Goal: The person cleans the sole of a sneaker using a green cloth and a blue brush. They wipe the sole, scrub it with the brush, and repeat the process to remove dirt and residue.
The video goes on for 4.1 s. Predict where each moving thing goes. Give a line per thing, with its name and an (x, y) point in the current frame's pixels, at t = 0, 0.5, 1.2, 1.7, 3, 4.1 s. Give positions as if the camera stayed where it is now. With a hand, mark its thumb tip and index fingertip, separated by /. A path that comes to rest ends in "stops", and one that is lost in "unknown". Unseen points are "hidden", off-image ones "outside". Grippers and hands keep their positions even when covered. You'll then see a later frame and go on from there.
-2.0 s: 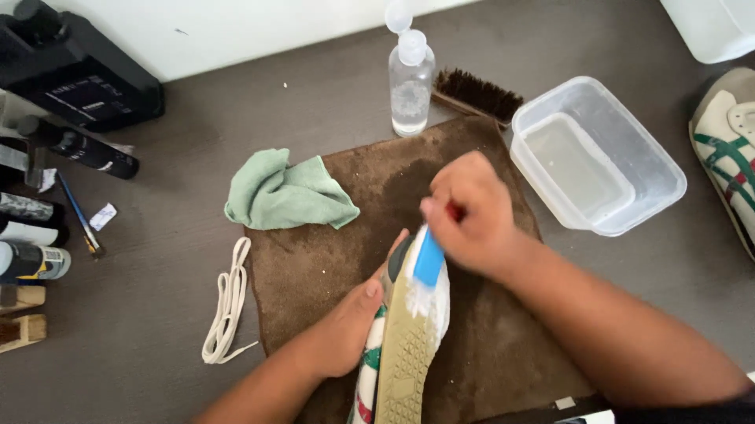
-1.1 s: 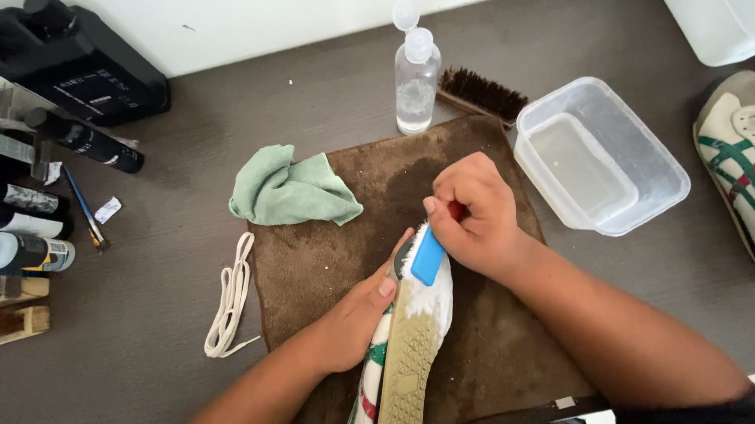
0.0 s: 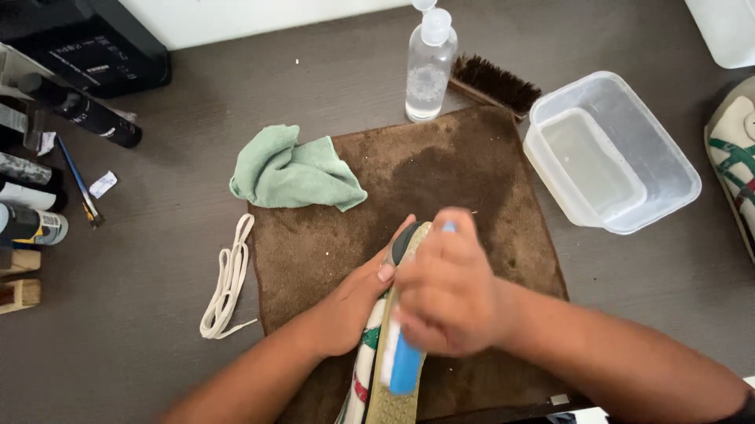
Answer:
white sneaker with green and red stripes and tan sole: (382, 336) (401, 340) (401, 340) (393, 340) (401, 330) (400, 336)
blue scrub brush with red handle: (408, 347) (422, 273) (425, 293) (430, 319) (449, 277) (436, 296)
right hand: (399, 309)/(408, 305) (425, 221)/(444, 233) (447, 224)/(438, 237) (438, 248)/(439, 273) (457, 212)/(452, 234) (430, 236)/(436, 247)

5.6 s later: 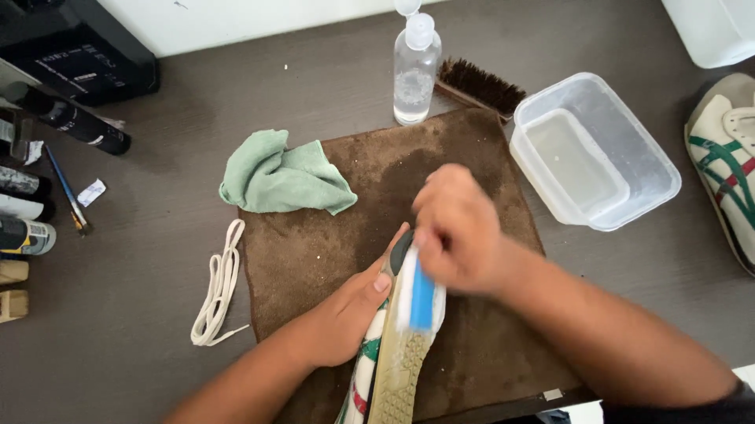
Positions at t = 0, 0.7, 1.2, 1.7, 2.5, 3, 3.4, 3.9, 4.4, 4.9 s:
white sneaker with green and red stripes and tan sole: (396, 344) (382, 338) (387, 332) (384, 327) (395, 334) (393, 336) (397, 334) (390, 336) (390, 334) (382, 348)
blue scrub brush with red handle: (421, 289) (415, 339) (431, 276) (430, 300) (438, 241) (431, 265) (435, 235) (421, 288) (416, 280) (411, 313)
left hand: (384, 274)/(403, 230) (377, 272)/(399, 227) (368, 266)/(395, 220) (369, 268)/(398, 220) (381, 275)/(407, 226) (382, 275)/(405, 228) (386, 275)/(407, 228) (382, 273)/(403, 230) (381, 272)/(405, 230) (385, 272)/(422, 243)
right hand: (422, 233)/(428, 237) (410, 279)/(416, 291) (432, 223)/(443, 234) (433, 239)/(437, 258) (443, 188)/(448, 205) (429, 214)/(436, 224) (438, 188)/(449, 201) (423, 225)/(422, 245) (439, 211)/(428, 237) (427, 242)/(435, 270)

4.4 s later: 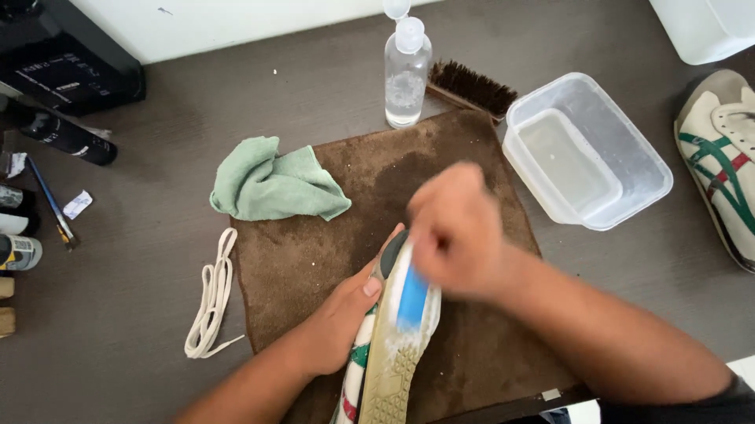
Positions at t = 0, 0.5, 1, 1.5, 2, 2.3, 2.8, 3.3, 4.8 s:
white sneaker with green and red stripes and tan sole: (389, 342) (382, 356) (374, 349) (374, 336) (364, 331) (362, 329) (378, 341) (372, 341) (384, 360)
blue scrub brush with red handle: (414, 286) (410, 321) (406, 357) (423, 286) (417, 339) (417, 336) (442, 248) (425, 318) (416, 324)
left hand: (379, 279)/(402, 235) (382, 279)/(419, 248) (375, 280)/(398, 230) (349, 274)/(384, 218) (336, 274)/(372, 216) (329, 272)/(367, 212) (354, 287)/(395, 224) (358, 283)/(392, 225) (380, 282)/(420, 263)
right hand: (435, 216)/(425, 242) (424, 248)/(433, 277) (402, 287)/(415, 310) (421, 226)/(434, 240) (403, 290)/(423, 287) (418, 265)/(419, 284) (444, 197)/(457, 211) (422, 249)/(421, 270) (400, 265)/(418, 275)

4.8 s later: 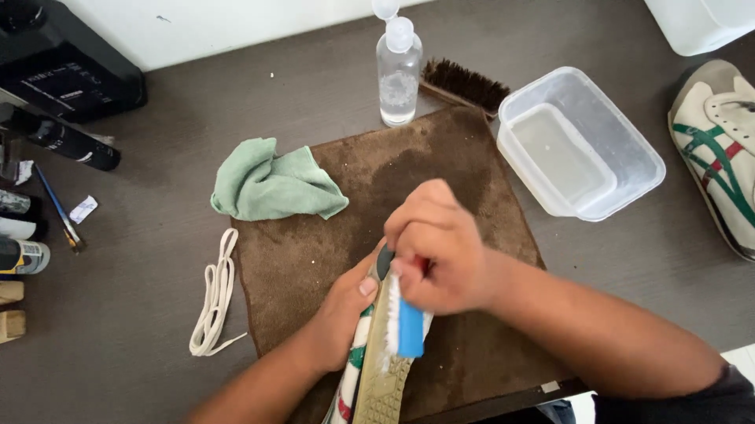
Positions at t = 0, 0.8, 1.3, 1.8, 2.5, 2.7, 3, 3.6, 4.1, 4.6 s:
white sneaker with green and red stripes and tan sole: (380, 351) (384, 349) (378, 354) (381, 344) (376, 332) (370, 330) (359, 322) (359, 319) (365, 320) (370, 319)
blue scrub brush with red handle: (409, 314) (413, 297) (408, 327) (413, 298) (422, 280) (418, 298) (441, 238) (415, 173) (411, 194) (411, 194)
left hand: (375, 275)/(415, 257) (384, 277)/(407, 228) (378, 277)/(404, 233) (377, 279)/(395, 232) (358, 270)/(385, 218) (355, 269)/(384, 215) (319, 251)/(374, 241) (308, 236)/(358, 227) (333, 228)/(377, 241) (340, 245)/(375, 235)
right hand: (393, 258)/(412, 268) (418, 223)/(417, 252) (400, 255)/(406, 283) (401, 241)/(413, 254) (417, 223)/(422, 238) (416, 239)/(415, 253) (445, 193)/(450, 203) (427, 182)/(427, 177) (398, 187)/(384, 176) (275, 189)/(253, 172)

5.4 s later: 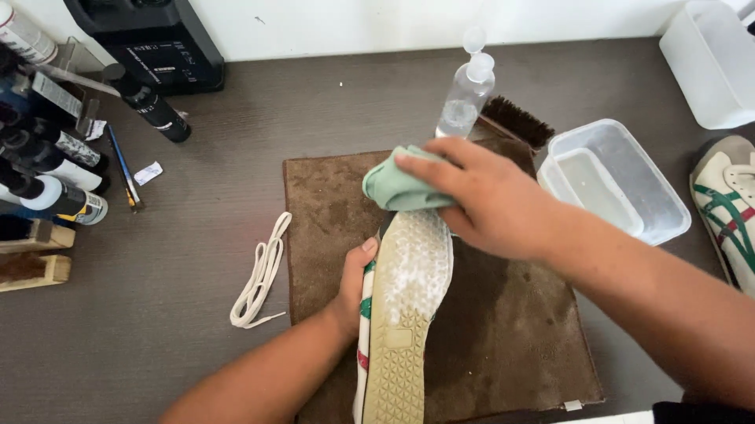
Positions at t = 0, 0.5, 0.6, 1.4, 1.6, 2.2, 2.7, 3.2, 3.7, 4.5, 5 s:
white sneaker with green and red stripes and tan sole: (401, 318) (401, 328) (401, 331) (404, 303) (395, 345) (403, 320) (408, 324) (411, 328) (409, 307) (390, 299) (395, 313)
green cloth: (403, 181) (400, 220) (404, 227) (412, 367) (446, 330) (425, 269) (457, 194) (425, 246) (423, 346) (420, 327) (464, 338)
left hand: (373, 242)/(414, 238) (372, 247)/(403, 237) (372, 249)/(401, 241) (367, 251)/(399, 251) (372, 249)/(394, 246) (371, 242)/(410, 231) (381, 244)/(408, 231) (385, 245)/(413, 235) (376, 248)/(411, 236) (370, 253)/(394, 247) (375, 253)/(389, 259)
right hand: (443, 204)/(399, 159) (428, 254)/(397, 230) (436, 261)/(402, 243) (471, 395)/(423, 394) (479, 332)/(450, 286) (461, 302)/(441, 269) (475, 232)/(476, 185) (456, 285)/(423, 259) (455, 390)/(426, 366) (460, 371)/(436, 334) (485, 378)/(484, 309)

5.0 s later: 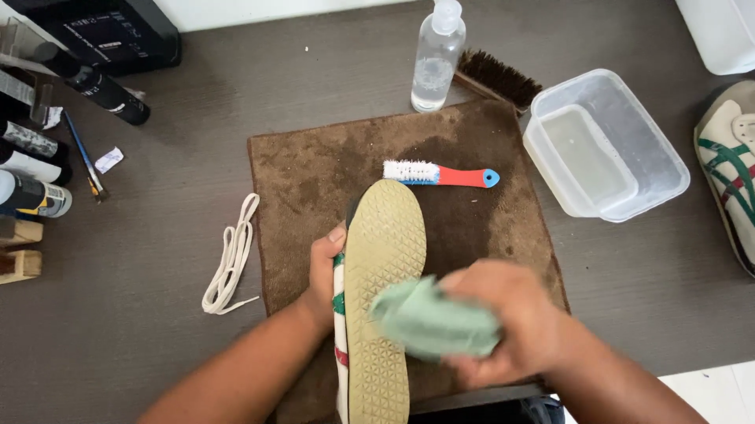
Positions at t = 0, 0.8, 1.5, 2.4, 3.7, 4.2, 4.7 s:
white sneaker with green and red stripes and tan sole: (367, 294) (378, 303) (408, 252) (394, 274) (395, 311) (401, 315) (410, 320)
green cloth: (433, 320) (455, 256) (393, 336) (390, 357) (469, 232) (433, 240) (440, 216)
left hand: (344, 234)/(359, 239) (345, 233)/(369, 234) (382, 230)/(418, 223) (385, 245)/(425, 248) (376, 227)/(417, 227) (389, 240)/(422, 239) (399, 231)/(439, 248)
right hand: (452, 362)/(450, 290) (461, 290)/(461, 253) (398, 371)/(397, 327) (409, 363)/(404, 350) (464, 246)/(477, 230) (447, 245)/(445, 229) (449, 221)/(451, 211)

